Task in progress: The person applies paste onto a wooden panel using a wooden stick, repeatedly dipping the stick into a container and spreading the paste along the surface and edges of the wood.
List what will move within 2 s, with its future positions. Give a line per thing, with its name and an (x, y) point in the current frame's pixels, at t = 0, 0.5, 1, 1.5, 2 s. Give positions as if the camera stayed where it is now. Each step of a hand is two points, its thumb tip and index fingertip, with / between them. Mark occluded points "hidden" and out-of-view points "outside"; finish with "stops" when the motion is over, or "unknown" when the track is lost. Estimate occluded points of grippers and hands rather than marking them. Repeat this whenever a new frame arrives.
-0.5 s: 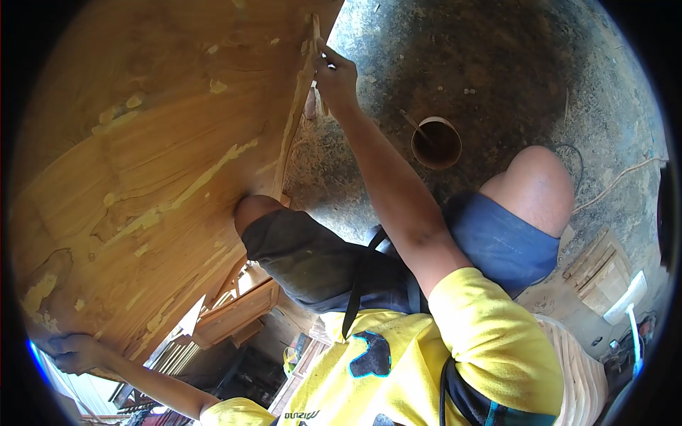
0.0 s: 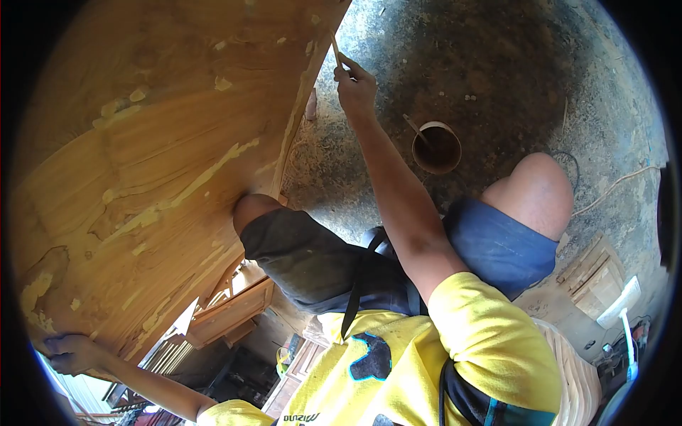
thin wooden stick: (337, 53) (330, 61) (321, 64) (312, 71) (312, 70)
right hand: (338, 69)/(340, 55) (333, 80)/(334, 66) (323, 85)/(325, 69) (312, 96)/(315, 79) (310, 95)/(312, 78)

